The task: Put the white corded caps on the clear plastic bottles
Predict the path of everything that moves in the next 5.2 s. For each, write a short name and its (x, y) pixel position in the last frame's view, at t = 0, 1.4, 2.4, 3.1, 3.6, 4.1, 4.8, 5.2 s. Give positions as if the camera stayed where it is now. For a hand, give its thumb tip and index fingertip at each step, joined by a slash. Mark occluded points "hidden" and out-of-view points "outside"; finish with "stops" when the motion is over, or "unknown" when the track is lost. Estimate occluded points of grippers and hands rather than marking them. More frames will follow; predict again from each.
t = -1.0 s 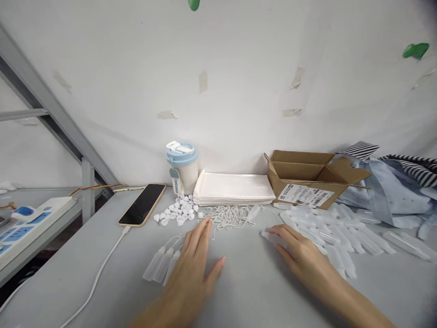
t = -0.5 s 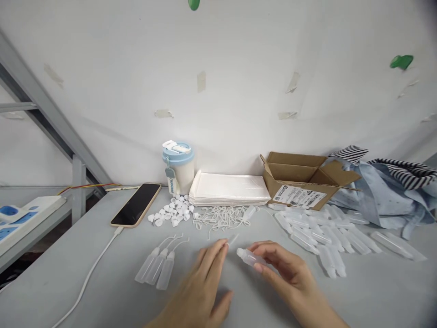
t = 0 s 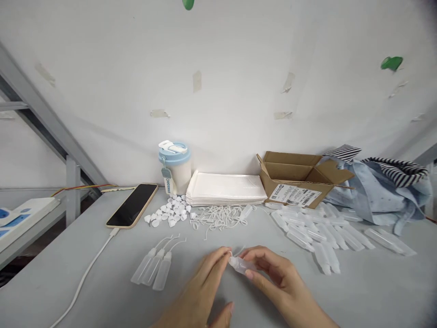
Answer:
clear plastic bottle: (242, 265) (252, 267) (248, 282) (239, 289) (192, 268) (170, 271) (172, 271) hidden
white corded cap: (234, 253) (239, 245) (234, 258) (230, 260) (194, 242) (179, 245) (181, 244) hidden
left hand: (219, 305)/(233, 254) (211, 297)/(240, 278) (218, 284)/(235, 266) (230, 302)/(234, 271) (182, 282)/(198, 260) (154, 288)/(182, 249) (158, 285)/(182, 253) (198, 262)/(195, 234)
right hand: (245, 266)/(241, 265) (248, 275)/(237, 254) (243, 287)/(234, 266) (240, 299)/(241, 290) (243, 278)/(244, 267) unknown

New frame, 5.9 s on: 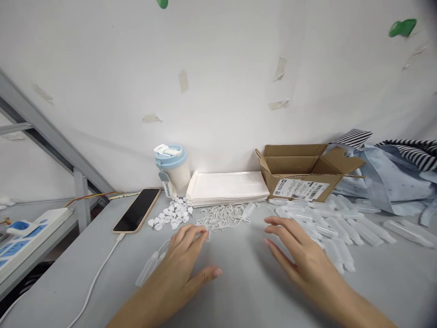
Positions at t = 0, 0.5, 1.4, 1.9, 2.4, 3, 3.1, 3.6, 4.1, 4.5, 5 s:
clear plastic bottle: (249, 210) (249, 210) (250, 211) (255, 236) (231, 280) (232, 285) (234, 281) (235, 283) (234, 285) (233, 286) (233, 281)
white corded cap: hidden hidden (226, 270) (213, 266) (217, 263) (221, 262) (223, 257) (224, 257) (223, 259) (223, 261) (226, 253)
small white plastic piece: hidden (201, 237) (201, 237) (201, 237) (201, 237) (201, 237) (201, 238) (200, 242) (197, 242) (169, 215) hidden
left hand: (217, 265)/(212, 236) (210, 259)/(207, 217) (218, 285)/(233, 289) (208, 265)/(214, 276) (214, 266)/(220, 272) (207, 271)/(220, 268) (201, 251)/(210, 247) (195, 241)/(204, 241) (197, 240)/(200, 241) (173, 221)/(178, 212) (220, 286)/(228, 263)
right hand: (272, 241)/(265, 234) (286, 233)/(282, 219) (258, 219)/(243, 216) (256, 238)/(246, 228) (235, 294)/(225, 271) (234, 293)/(222, 268) (234, 290)/(225, 267) (234, 289)/(229, 273) (233, 292)/(228, 275) (232, 292)/(227, 277) (234, 281)/(229, 269)

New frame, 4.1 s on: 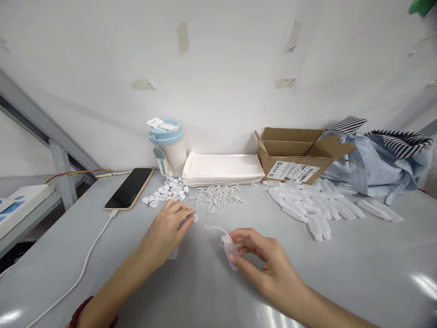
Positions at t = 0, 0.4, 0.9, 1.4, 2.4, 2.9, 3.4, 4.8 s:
clear plastic bottle: (231, 251) (230, 253) (231, 247) (233, 247) (212, 244) (182, 246) (182, 246) hidden
white corded cap: (221, 231) (220, 232) (226, 224) (230, 222) (211, 220) (187, 224) (188, 224) hidden
small white plastic piece: (195, 218) (166, 191) hidden hidden hidden hidden hidden hidden
left hand: (194, 215)/(197, 217) (171, 196)/(175, 189) (218, 252)/(228, 233) (225, 258)/(232, 236) (211, 255)/(216, 232) (173, 257)/(188, 236) (172, 258)/(191, 234) (210, 230)/(214, 230)
right hand: (230, 256)/(225, 244) (229, 257)/(225, 245) (234, 246)/(228, 238) (235, 242)/(224, 231) (228, 262)/(214, 243) (231, 248)/(222, 238) (232, 250)/(223, 237) (275, 201)/(268, 199)

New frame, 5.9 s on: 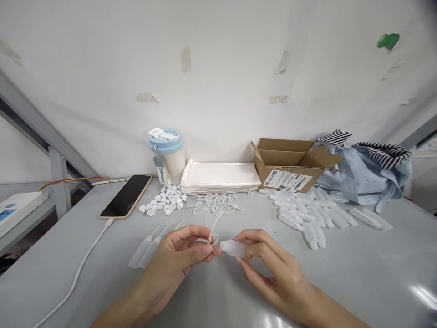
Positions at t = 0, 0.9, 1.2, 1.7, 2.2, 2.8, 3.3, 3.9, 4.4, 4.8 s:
clear plastic bottle: (234, 248) (230, 257) (230, 262) (232, 261) (230, 260) (232, 255) (231, 259) (194, 240) (189, 256) (189, 257)
white corded cap: (212, 231) (213, 243) (216, 245) (228, 265) (223, 240) (225, 233) (224, 233) (193, 218) (195, 232) (196, 232)
left hand: (215, 242)/(212, 235) (223, 254)/(224, 254) (219, 249)/(223, 255) (214, 258)/(227, 258) (213, 244)/(222, 248) (218, 263)/(230, 250) (231, 279)/(231, 250) (192, 250)/(200, 226) (175, 269)/(199, 244) (176, 270)/(199, 242)
right hand: (246, 260)/(243, 265) (239, 273)/(239, 276) (238, 277)/(238, 279) (235, 277)/(224, 247) (230, 272)/(221, 251) (231, 264)/(225, 245) (229, 263)/(224, 247) (231, 283)/(225, 240) (235, 272)/(227, 241) (237, 269)/(228, 242)

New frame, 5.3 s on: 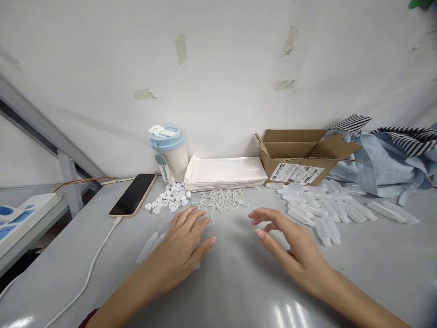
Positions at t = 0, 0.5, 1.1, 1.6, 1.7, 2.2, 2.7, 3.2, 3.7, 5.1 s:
clear plastic bottle: hidden hidden hidden (291, 199) (295, 206) (296, 214) (252, 246) (250, 242) (249, 243) (248, 260)
white corded cap: hidden hidden (219, 203) (215, 214) (216, 221) (220, 235) (228, 245) (225, 242) (224, 242) (234, 259)
left hand: (211, 238)/(212, 223) (218, 218)/(216, 223) (218, 201)/(214, 203) (211, 214)/(210, 222) (211, 222)/(211, 227) (211, 234)/(216, 238) (224, 248)/(225, 261) (221, 248)/(221, 262) (216, 247)/(220, 257) (235, 262)/(238, 261)
right hand: (259, 231)/(251, 216) (267, 214)/(261, 204) (272, 203)/(266, 199) (287, 203)/(280, 198) (292, 206)/(285, 201) (299, 216)/(287, 210) (265, 249)/(264, 242) (262, 249)/(261, 240) (259, 248)/(258, 240) (253, 269)/(248, 271)

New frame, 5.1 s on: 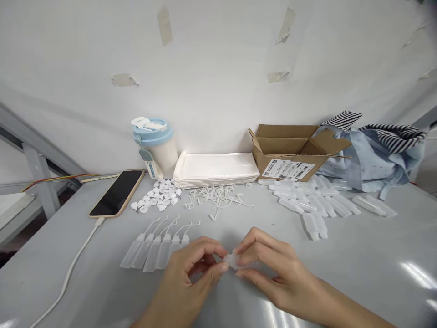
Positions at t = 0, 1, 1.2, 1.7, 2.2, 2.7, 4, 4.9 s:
clear plastic bottle: (238, 261) (246, 264) (247, 266) (244, 267) (234, 271) (243, 263) (242, 269) (238, 263)
white corded cap: (224, 260) (223, 264) (223, 265) (222, 267) (225, 253) (228, 239) (230, 233) (235, 232)
left hand: (225, 263)/(229, 261) (227, 268)/(235, 271) (228, 271)/(237, 273) (232, 275)/(228, 272) (234, 263)/(224, 270) (217, 244)/(226, 255) (244, 288)/(235, 251) (236, 274)/(239, 253)
right hand: (244, 269)/(238, 272) (236, 277)/(248, 284) (235, 279)/(250, 282) (231, 279)/(238, 276) (240, 276)/(227, 270) (239, 250)/(232, 245) (241, 250)/(238, 248) (238, 271)/(234, 249)

